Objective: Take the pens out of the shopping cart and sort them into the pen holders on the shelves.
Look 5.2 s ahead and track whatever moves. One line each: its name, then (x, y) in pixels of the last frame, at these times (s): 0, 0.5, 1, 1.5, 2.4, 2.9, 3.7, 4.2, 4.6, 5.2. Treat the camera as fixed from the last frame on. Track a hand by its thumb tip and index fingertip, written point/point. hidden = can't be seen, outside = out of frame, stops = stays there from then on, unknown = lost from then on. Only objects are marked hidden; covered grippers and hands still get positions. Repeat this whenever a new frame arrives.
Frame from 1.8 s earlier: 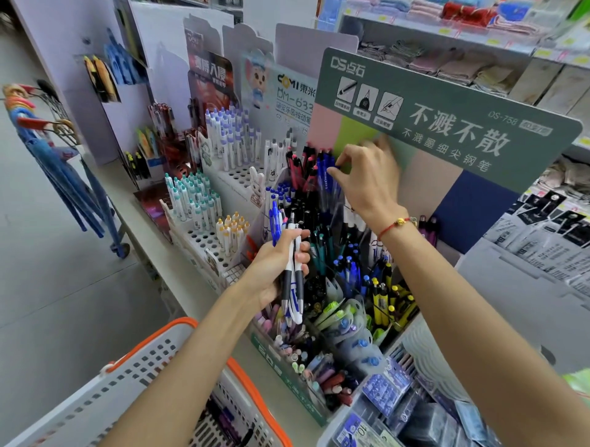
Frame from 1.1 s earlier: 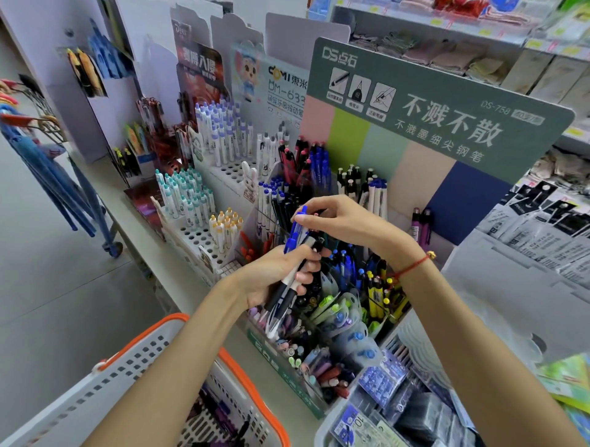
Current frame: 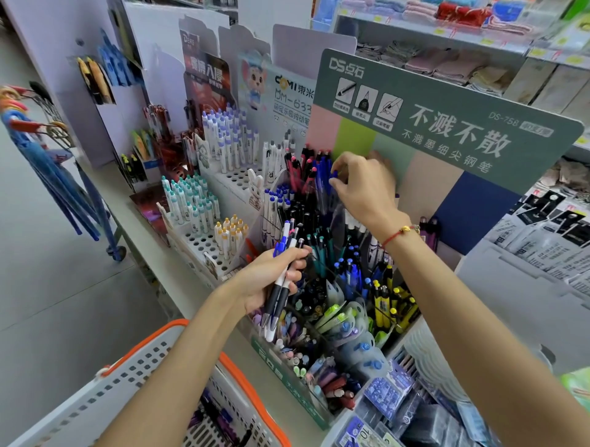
clear blue pen: (333, 192) (345, 184) hidden hidden hidden hidden hidden hidden hidden hidden
clear blue pen: (279, 250) (289, 253) (359, 164) (339, 188) hidden hidden hidden hidden hidden hidden
white pen with black grip: (278, 283) (277, 294) (279, 285) (285, 273) (353, 220) (401, 193) (357, 209) hidden hidden hidden
pink pen with black grip: hidden hidden hidden hidden (308, 240) (306, 246) (304, 240) (311, 237) (336, 145) (304, 171)
white pen with blue tip: hidden hidden hidden hidden (299, 277) (298, 282) (291, 280) (295, 271) (279, 262) (278, 262)
white pen with blue tip: hidden hidden hidden hidden (293, 239) (291, 242) (288, 240) (291, 233) (264, 233) (271, 235)
left hand: (310, 250)/(315, 251) (320, 260)/(319, 264) (318, 252)/(317, 260) (308, 240)/(302, 248) (316, 231)/(328, 233) (312, 237)/(325, 237) (310, 233)/(318, 243) (314, 219)/(330, 222) (282, 216)/(296, 214) (293, 219)/(305, 215)
right hand: (333, 176)/(336, 169) (283, 247)/(289, 242) (384, 138)/(387, 141) (331, 173)/(340, 174) (381, 185)/(378, 184) (432, 180)/(437, 172) (354, 186)/(358, 184) (314, 198)/(323, 196) (358, 132)/(369, 125) (306, 167)/(314, 160)

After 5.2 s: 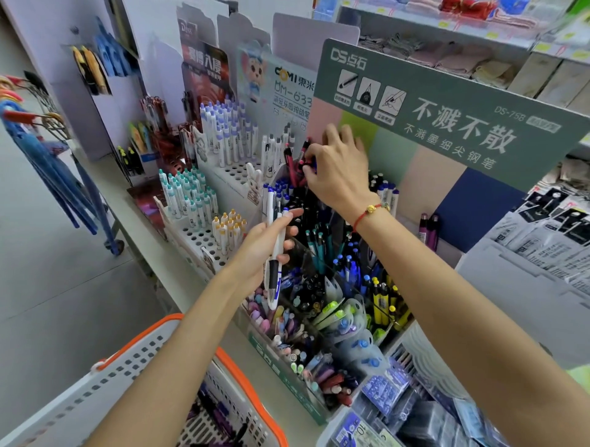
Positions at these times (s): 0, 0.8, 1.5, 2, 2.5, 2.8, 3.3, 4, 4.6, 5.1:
white pen with blue tip: (277, 258) (369, 199) (381, 220) hidden hidden hidden hidden hidden hidden hidden
white pen with black grip: (275, 247) (303, 253) (307, 255) (332, 231) (389, 190) (390, 188) (361, 188) hidden hidden hidden
white pen with blue tip: (269, 230) (289, 243) (298, 247) (304, 244) (276, 242) (282, 241) (295, 247) (335, 230) (400, 228) hidden
left hand: (292, 214)/(304, 210) (304, 218)/(322, 218) (307, 224)/(318, 223) (320, 225)/(339, 218) (276, 214)/(295, 218) (282, 219)/(294, 220) (295, 226)/(311, 224) (347, 217)/(351, 201) (352, 242)/(373, 209) (300, 265)/(315, 235)
right hand: (306, 161)/(314, 154) (404, 155)/(401, 157) (386, 190)/(395, 190) (352, 199)/(346, 197) (416, 171)/(430, 159) (414, 171)/(426, 161) (364, 155)/(372, 149) (344, 193)/(338, 189) (409, 204)/(419, 192) (343, 229)/(344, 210)

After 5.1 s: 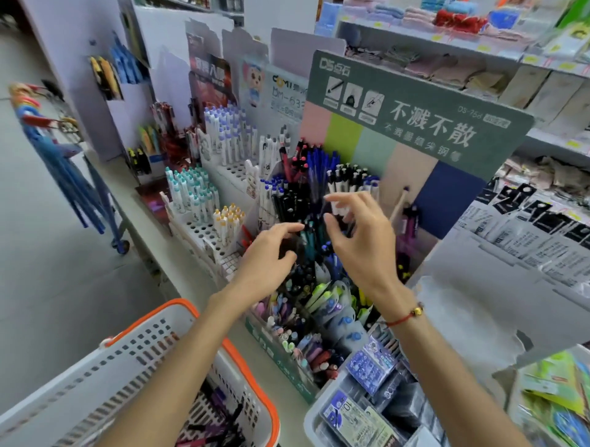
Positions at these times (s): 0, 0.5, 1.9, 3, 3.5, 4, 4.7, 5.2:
purple pen with black grip: hidden hidden hidden (162, 428) (150, 436) (137, 444) outside (131, 440)
teal pen with black grip: hidden hidden hidden (136, 402) (117, 407) (120, 404) (129, 424) (135, 401)
slim black pen: hidden hidden hidden hidden (107, 412) (113, 408) (126, 433) (104, 424)
white pen with blue tip: hidden hidden hidden outside outside (68, 421) outside outside
left hand: (290, 249)/(305, 222) (137, 411)/(144, 392) outside outside/(112, 442) outside/(71, 435) outside outside/(77, 442) outside/(84, 445)
right hand: (327, 214)/(328, 196) (194, 386)/(190, 386) (149, 440)/(156, 439) (111, 418)/(122, 422) (90, 431)/(90, 428) (90, 422)/(105, 424) (108, 424)/(94, 444) (110, 401)/(104, 406)

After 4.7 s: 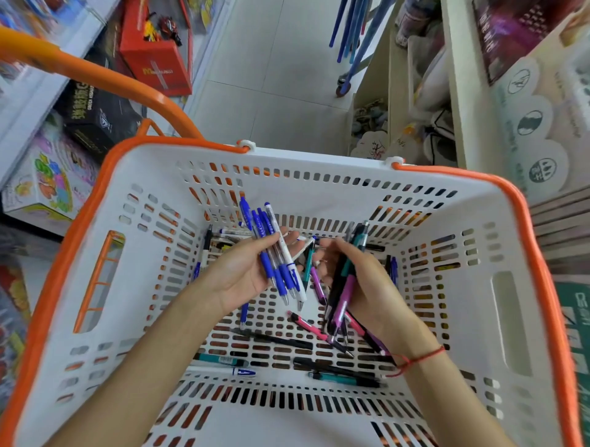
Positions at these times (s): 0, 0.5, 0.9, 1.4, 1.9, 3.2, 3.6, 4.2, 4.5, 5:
purple pen with black grip: (344, 300) (347, 280) (339, 298) (329, 320) (342, 314) (331, 228) (307, 241) (365, 268) (499, 254) outside
teal pen with black grip: (350, 261) (376, 247) (344, 256) (319, 273) (330, 261) (303, 262) (303, 261) (355, 271) (482, 258) outside
slim black pen: (342, 267) (333, 238) (311, 237) (271, 237) (292, 264) (290, 262) (292, 259) (348, 280) (466, 262) outside
white pen with blue tip: (286, 253) (283, 258) (282, 249) (262, 244) (283, 257) (283, 262) (282, 251) (338, 271) (459, 239) outside
clear blue pen: (276, 253) (276, 258) (271, 248) (243, 236) (273, 254) (270, 253) (271, 251) (329, 247) (451, 215) outside
clear blue pen: (261, 247) (258, 243) (255, 251) (228, 238) (259, 238) (255, 242) (252, 236) (316, 221) (437, 177) outside
solid blue pen: hidden hidden hidden hidden (264, 266) (263, 272) (262, 266) (312, 273) (416, 253) outside
left hand: (285, 235)/(297, 228) (284, 239)/(297, 236) (278, 228)/(288, 228) (250, 212)/(259, 210) (292, 238)/(303, 231) (306, 245)/(303, 249) (306, 246)/(299, 248) (431, 239)/(326, 230) (571, 235)/(491, 232) outside
right hand: (332, 240)/(312, 247) (357, 222)/(341, 219) (321, 240)/(308, 225) (321, 261)/(310, 250) (322, 244)/(306, 247) (359, 222)/(343, 209) (308, 253)/(311, 243) (394, 260)/(382, 252) (534, 211)/(489, 218) outside

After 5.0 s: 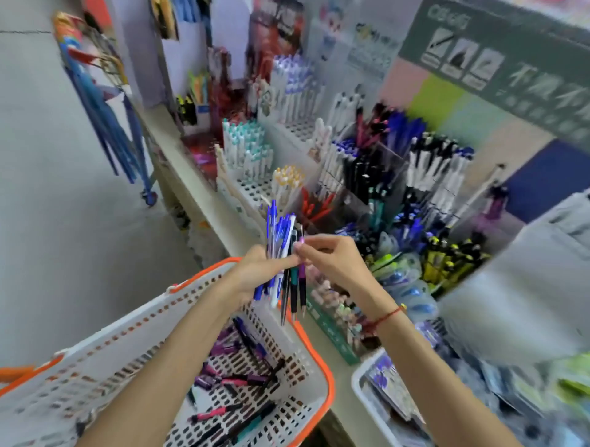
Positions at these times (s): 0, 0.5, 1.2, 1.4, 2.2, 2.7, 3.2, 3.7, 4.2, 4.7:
purple pen with black grip: (302, 272) (385, 237) (517, 198) (492, 210) stops
teal pen with black grip: (294, 275) (372, 245) (409, 244) (411, 247) (439, 215) (429, 187) (395, 209) (389, 208) (383, 208) hidden
slim black pen: (286, 281) (363, 250) (400, 252) (401, 253) (383, 236) (354, 233) (351, 231) (360, 225) (410, 162) (365, 180)
white pen with blue tip: (283, 258) (356, 234) (396, 234) (397, 235) (378, 223) (349, 216) (348, 219) (355, 221) (329, 213) (322, 214)
clear blue pen: (277, 256) (346, 232) (389, 231) (387, 233) (372, 216) (344, 203) (343, 211) (349, 209) (324, 200) (318, 202)
clear blue pen: (271, 240) (340, 217) (380, 212) (382, 212) (367, 201) (338, 197) (337, 201) (343, 201) (318, 196) (313, 196)
solid blue pen: (262, 272) (338, 249) (378, 245) (376, 246) (361, 233) (353, 230) (344, 228) (336, 225) (321, 222) (306, 219)
left hand: (304, 256)/(304, 260) (376, 225)/(386, 224) (415, 225)/(424, 219) (417, 225)/(426, 219) (400, 210)/(407, 208) (365, 198)/(371, 205) (360, 201)/(371, 203) (371, 208)/(377, 206) (344, 193)/(347, 196) (333, 196)/(333, 199)
right hand: (293, 242)/(295, 245) (386, 205)/(379, 207) (533, 185)/(564, 162) (498, 190)/(507, 176) (464, 183)/(458, 177) (442, 163)/(454, 159) (392, 187)/(397, 189) (375, 183)/(372, 190) (442, 140)/(444, 133) (367, 161)/(370, 167)

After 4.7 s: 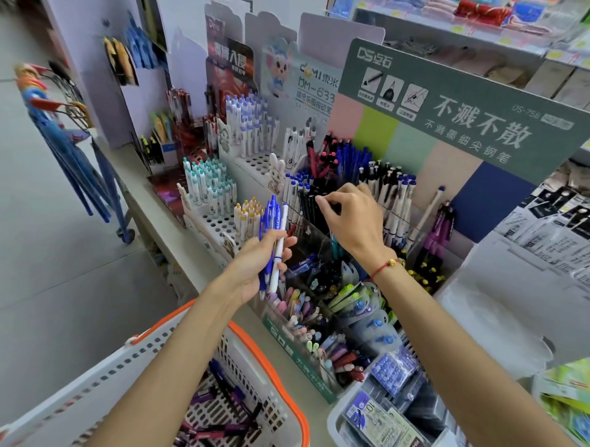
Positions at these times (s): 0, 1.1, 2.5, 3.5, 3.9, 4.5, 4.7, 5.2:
white pen with blue tip: (278, 250) (419, 212) hidden hidden hidden hidden hidden hidden
clear blue pen: (274, 238) (338, 241) (394, 232) (380, 148) (352, 164) hidden hidden hidden
clear blue pen: (268, 232) (323, 242) (326, 244) (316, 218) (311, 219) (310, 221) (314, 217) (382, 139)
solid blue pen: (263, 256) (321, 257) (315, 257) (306, 231) (302, 232) (299, 231) (303, 230) (297, 228)
left hand: (287, 231)/(290, 233) (344, 226)/(360, 235) (340, 238)/(353, 235) (328, 208)/(340, 205) (324, 212)/(337, 208) (321, 210)/(337, 208) (322, 209)/(337, 207) (311, 210)/(326, 207)
right hand: (317, 194)/(323, 198) (428, 189)/(435, 182) (400, 222)/(409, 209) (396, 136)/(412, 130) (358, 149)/(356, 136) (335, 145)/(343, 148) (319, 185)/(318, 180) (386, 124)/(404, 104)

